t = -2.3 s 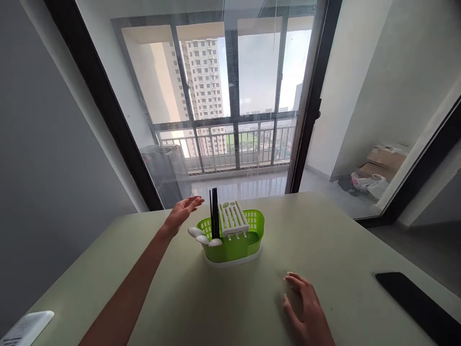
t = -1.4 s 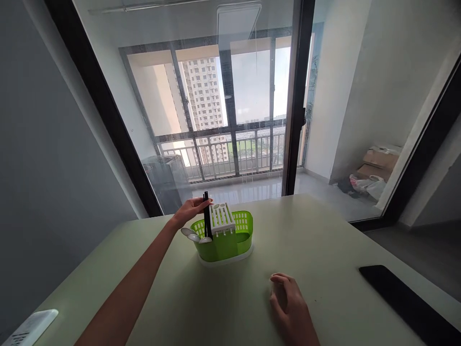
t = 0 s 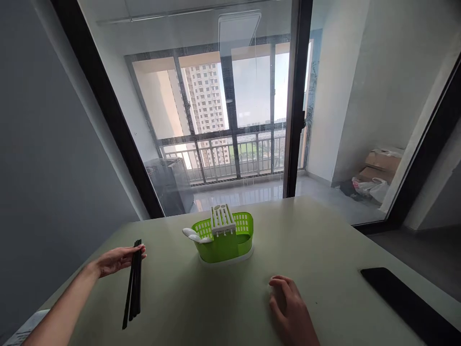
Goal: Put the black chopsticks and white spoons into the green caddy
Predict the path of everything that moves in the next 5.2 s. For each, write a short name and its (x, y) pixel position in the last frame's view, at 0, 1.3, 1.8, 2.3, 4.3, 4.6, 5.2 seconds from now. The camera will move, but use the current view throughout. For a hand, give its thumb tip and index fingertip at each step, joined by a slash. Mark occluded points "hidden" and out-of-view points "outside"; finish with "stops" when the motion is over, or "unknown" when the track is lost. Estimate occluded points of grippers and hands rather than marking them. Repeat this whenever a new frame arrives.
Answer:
bunch of black chopsticks: hidden (112, 305) (113, 306) (102, 316) stops
bunch of white spoons: (196, 236) (196, 236) (196, 236) (196, 236) (157, 244) (151, 274) (149, 289)
right hand: (274, 296)/(269, 287) (274, 297)/(268, 295) (273, 297)/(268, 296) (274, 298)/(269, 295) (273, 299)/(269, 299) stops

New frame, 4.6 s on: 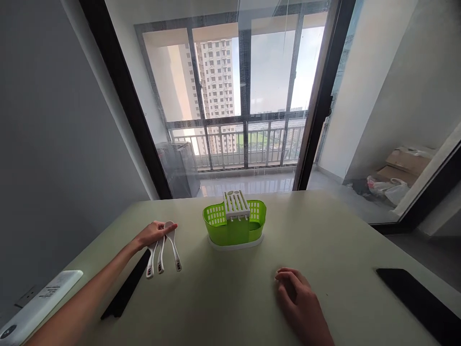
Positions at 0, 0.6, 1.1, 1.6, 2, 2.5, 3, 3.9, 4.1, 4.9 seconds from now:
bunch of white spoons: (162, 248) (160, 262) (158, 269) (158, 268) stops
green utensil caddy: (235, 223) (235, 223) (235, 223) (235, 223) (235, 223) (235, 223) (228, 218) (171, 211) stops
left hand: (178, 227)/(165, 238) (181, 236)/(166, 246) (183, 238)/(171, 249) (181, 236)/(174, 244) (182, 232)/(174, 236) (227, 205)/(226, 200) (246, 221)/(245, 200) (172, 204)/(174, 194) (181, 217)/(181, 201) (210, 319)/(212, 284)

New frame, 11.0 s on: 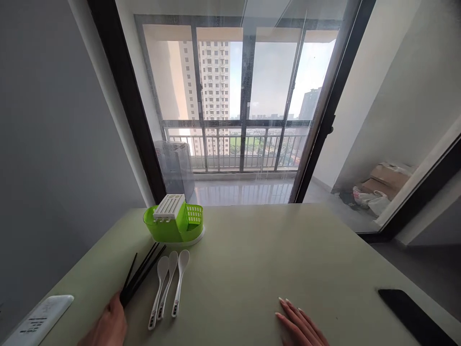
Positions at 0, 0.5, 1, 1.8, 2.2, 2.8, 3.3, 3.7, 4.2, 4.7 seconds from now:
bunch of black chopsticks: hidden hidden (233, 277) (235, 274) (235, 279) (234, 290) (237, 299) (235, 305) stops

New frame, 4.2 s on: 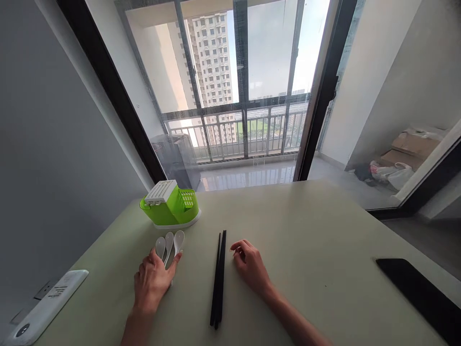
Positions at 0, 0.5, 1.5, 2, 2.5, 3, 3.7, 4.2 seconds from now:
bunch of white spoons: (166, 257) (168, 256) (174, 252) (193, 245) (242, 242) (246, 242) stops
left hand: (177, 253)/(153, 252) (177, 255)/(158, 252) (175, 255)/(172, 256) (193, 254)/(195, 249) (237, 260)/(242, 246) (242, 264)/(247, 239) (248, 261)/(252, 235) (249, 258)/(252, 235)
right hand: (238, 252)/(231, 253) (238, 252)/(231, 253) (238, 254)/(231, 253) (235, 249)/(231, 250) (237, 239)/(241, 225) (242, 237)/(244, 228) (246, 234)/(247, 226) (247, 234)/(248, 226)

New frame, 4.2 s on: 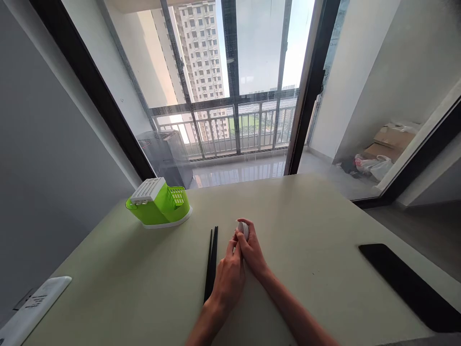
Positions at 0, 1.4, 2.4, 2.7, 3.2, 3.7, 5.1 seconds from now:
bunch of white spoons: (240, 239) (239, 241) (239, 247) (239, 249) (241, 255) (240, 263) (239, 262)
green utensil caddy: (158, 205) (158, 205) (158, 205) (158, 205) (158, 205) (158, 205) (168, 204)
left hand: (239, 254)/(243, 231) (241, 259)/(240, 238) (240, 268)/(241, 245) (240, 272)/(240, 251) (238, 274)/(240, 256) (241, 273)/(241, 261) (162, 193)/(159, 186)
right hand: (237, 230)/(238, 222) (239, 227)/(235, 224) (235, 228)/(234, 224) (236, 231)/(235, 225) (237, 233)/(233, 227) (236, 234)/(231, 232) (246, 222)/(241, 222)

